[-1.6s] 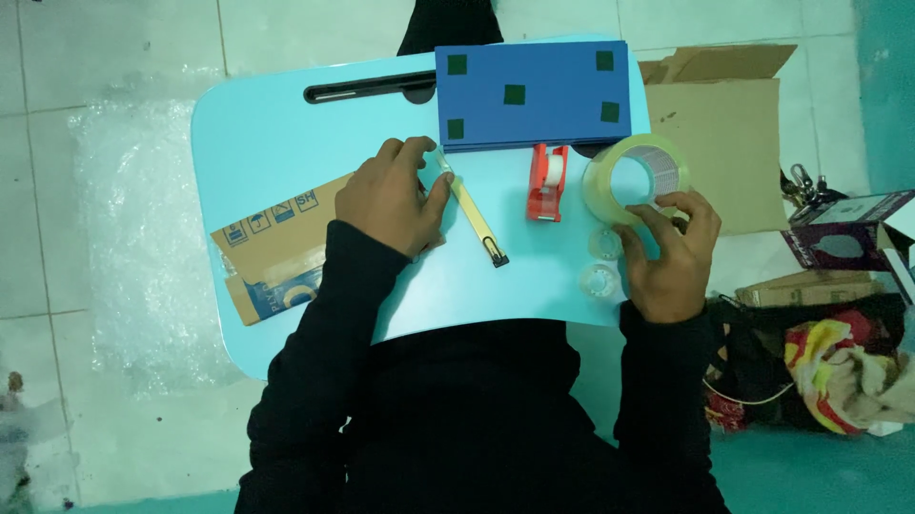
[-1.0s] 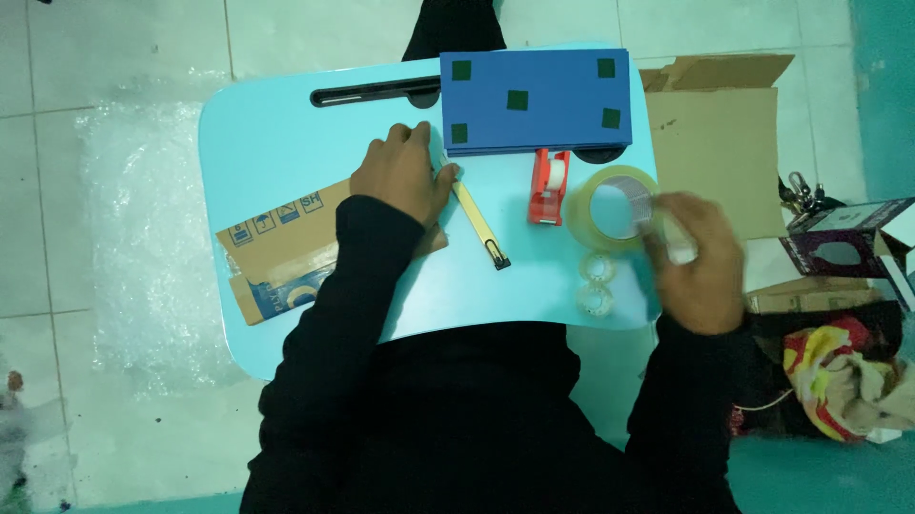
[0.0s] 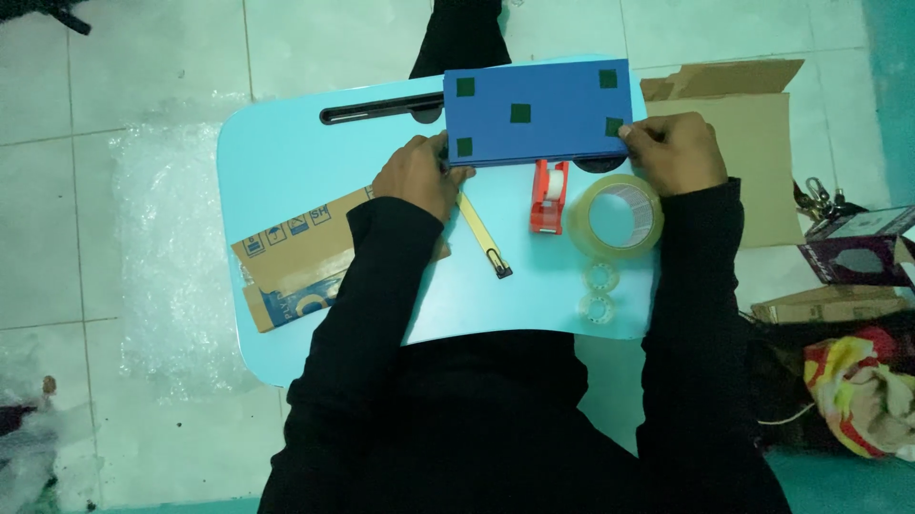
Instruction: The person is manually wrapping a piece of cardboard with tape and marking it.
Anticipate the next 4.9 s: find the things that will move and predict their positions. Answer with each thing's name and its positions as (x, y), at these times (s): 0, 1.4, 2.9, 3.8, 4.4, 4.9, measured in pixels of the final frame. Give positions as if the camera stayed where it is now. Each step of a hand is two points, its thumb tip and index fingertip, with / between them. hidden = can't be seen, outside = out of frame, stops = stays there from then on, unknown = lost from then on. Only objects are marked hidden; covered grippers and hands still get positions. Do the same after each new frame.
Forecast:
folded brown cardboard with blue print: (317, 258) (317, 258) (317, 258) (365, 275) (362, 263) (363, 267)
red patterned cloth: hidden hidden (394, 352) (403, 253) (399, 251) (372, 247)
left hand: (473, 176)/(445, 136) (490, 184)/(442, 128) (386, 329)/(387, 330) (343, 282)/(283, 260) (344, 279)/(275, 253) (342, 275)/(274, 255)
right hand: (623, 132)/(630, 137) (638, 113)/(637, 113) (411, 365)/(408, 301) (408, 286)/(391, 268) (403, 271)/(381, 256) (392, 247)/(384, 239)

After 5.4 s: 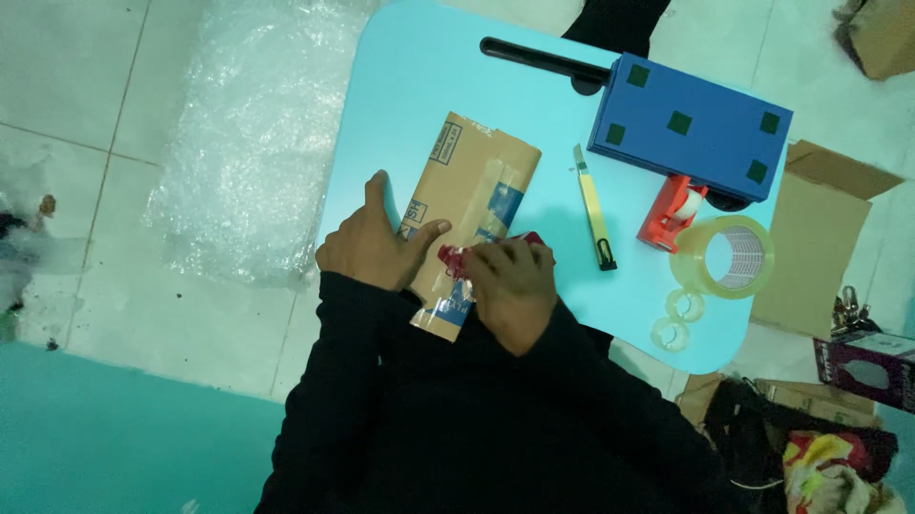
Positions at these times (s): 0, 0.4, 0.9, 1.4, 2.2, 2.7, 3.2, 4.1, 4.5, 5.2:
folded brown cardboard with blue print: (467, 224) (464, 226) (465, 214) (463, 215) (449, 208) (450, 212) (449, 212) (453, 209) (451, 212) (449, 187)
red patterned cloth: (483, 254) (493, 217) (477, 216) (481, 294) (475, 230) (465, 159) (458, 161) (486, 162) (483, 136) (538, 184)
left hand: (450, 227)/(377, 181) (449, 224)/(376, 186) (449, 219)/(373, 181) (450, 220)/(380, 184) (440, 214)/(428, 161) (442, 214)/(428, 162) (442, 213)/(429, 163) (444, 214)/(431, 162) (441, 208)/(427, 157) (445, 282)/(415, 188)
right hand: (475, 272)/(469, 250) (492, 235)/(490, 215) (488, 228)/(482, 221) (495, 301)/(484, 290) (489, 246)/(485, 230) (483, 157)/(479, 143) (467, 153)/(465, 143) (493, 156)/(495, 150) (494, 123)/(499, 117) (544, 204)/(540, 177)

